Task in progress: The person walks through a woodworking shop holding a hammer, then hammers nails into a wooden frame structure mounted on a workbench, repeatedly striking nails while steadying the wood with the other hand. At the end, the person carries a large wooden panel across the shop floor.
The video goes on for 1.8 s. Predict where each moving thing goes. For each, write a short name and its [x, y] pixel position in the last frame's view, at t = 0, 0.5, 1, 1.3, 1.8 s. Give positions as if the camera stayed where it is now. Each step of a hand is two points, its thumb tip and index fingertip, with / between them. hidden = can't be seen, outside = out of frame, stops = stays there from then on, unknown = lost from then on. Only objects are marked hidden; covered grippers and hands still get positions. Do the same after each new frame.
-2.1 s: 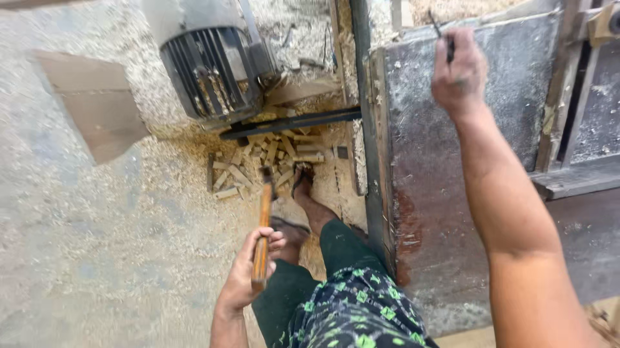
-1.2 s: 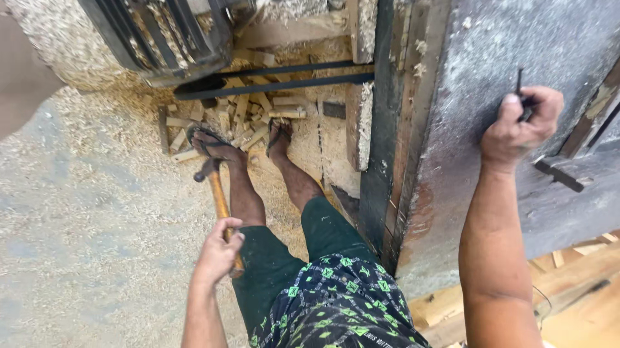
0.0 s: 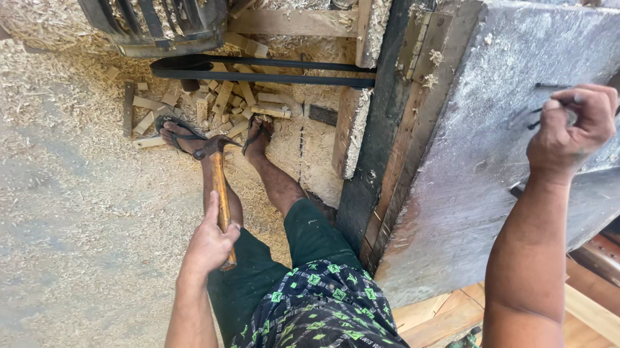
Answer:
claw hammer with wooden handle: [222, 196] [244, 205] [243, 239] [274, 175] [357, 100]
steel nail: [552, 105] [560, 83] [519, 47] [476, 10] [448, 23]
long dark hex key: [541, 121] [553, 112] [543, 112] [536, 112] [520, 112]
left hand: [236, 229]/[209, 196] [253, 231]/[230, 198] [253, 271]/[248, 250] [277, 209]/[269, 197] [338, 126]/[334, 95]
right hand: [558, 106]/[560, 110] [593, 98]/[572, 90] [523, 64]/[515, 54] [483, 21]/[467, 22] [468, 23]/[442, 30]

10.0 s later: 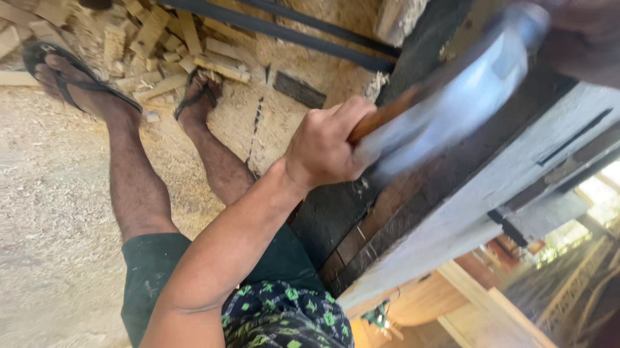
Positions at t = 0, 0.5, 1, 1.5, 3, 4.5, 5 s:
claw hammer with wooden handle: [417, 106] [371, 134] [343, 142] [355, 126] [368, 152] [346, 117] [386, 144]
steel nail: hidden [492, 60] [500, 41] [508, 36] [514, 40] [540, 47] [537, 32]
left hand: [376, 148]/[368, 122] [339, 138]/[340, 120] [335, 146]/[334, 127] [344, 138]/[339, 118] [348, 150]/[343, 133] [337, 127]/[325, 113] [372, 149]/[378, 124]

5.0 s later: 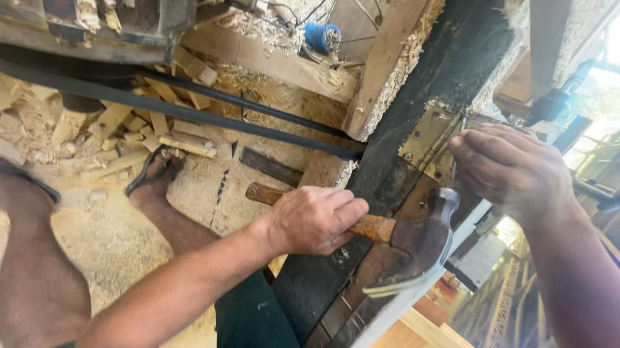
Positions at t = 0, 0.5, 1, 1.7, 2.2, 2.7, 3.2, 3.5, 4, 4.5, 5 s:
claw hammer with wooden handle: [363, 225] [370, 204] [371, 226] [372, 220] [372, 219] [379, 218] [372, 199] [372, 206] [382, 215] [375, 197] [338, 188]
steel nail: [458, 145] [459, 146] [462, 145] [464, 139] [466, 142] [466, 139] [468, 142] [469, 144] [467, 141] [468, 135] [539, 103]
left hand: [350, 229]/[356, 210] [373, 215]/[358, 206] [370, 223]/[361, 215] [370, 208]/[361, 208] [368, 220]/[363, 212] [374, 209]/[366, 206] [375, 198]/[363, 200] [371, 204]/[364, 201] [377, 213]/[368, 208] [381, 200]/[367, 199] [350, 204]/[339, 181]
right hand: [462, 159]/[457, 142] [464, 157]/[458, 150] [465, 152]/[457, 150] [473, 150]/[465, 147] [478, 147]/[470, 153] [474, 150]/[465, 147] [475, 145]/[465, 142] [476, 149]/[465, 136] [476, 153]/[469, 138] [473, 153]/[461, 135] [530, 121]/[542, 115]

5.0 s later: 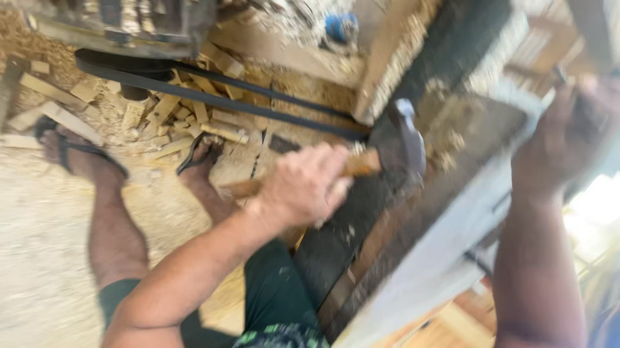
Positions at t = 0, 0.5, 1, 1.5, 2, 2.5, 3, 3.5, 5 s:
claw hammer with wooden handle: [339, 166] [344, 190] outside outside outside outside [304, 205] outside hidden
steel nail: [561, 77] [478, 73] [476, 80] [471, 92] [479, 96] [464, 90] [465, 70] hidden hidden
left hand: [350, 181]/[341, 160] [362, 193]/[370, 150] outside outside/[423, 8] outside outside [334, 187]/[326, 154] outside unknown
right hand: [552, 98]/[563, 90] [476, 71]/[476, 81] [476, 78]/[480, 80] [471, 90]/[477, 85] [477, 87]/[486, 84] [463, 85]/[466, 87] [469, 74]/[467, 74] [367, 224]/[351, 225] outside

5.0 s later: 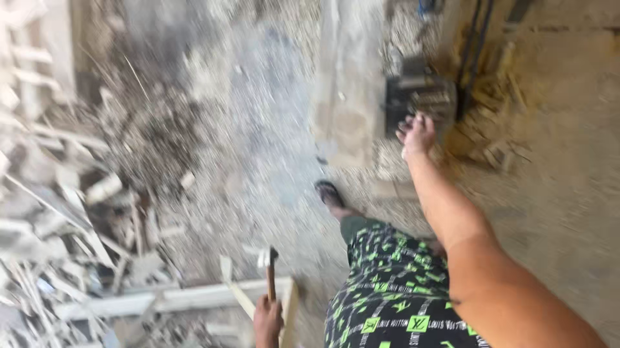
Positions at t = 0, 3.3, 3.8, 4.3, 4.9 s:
claw hammer with wooden handle: [271, 285] outside outside outside outside
left hand: [278, 297]/[278, 295] outside outside unknown
right hand: [417, 109]/[413, 107] outside outside outside outside

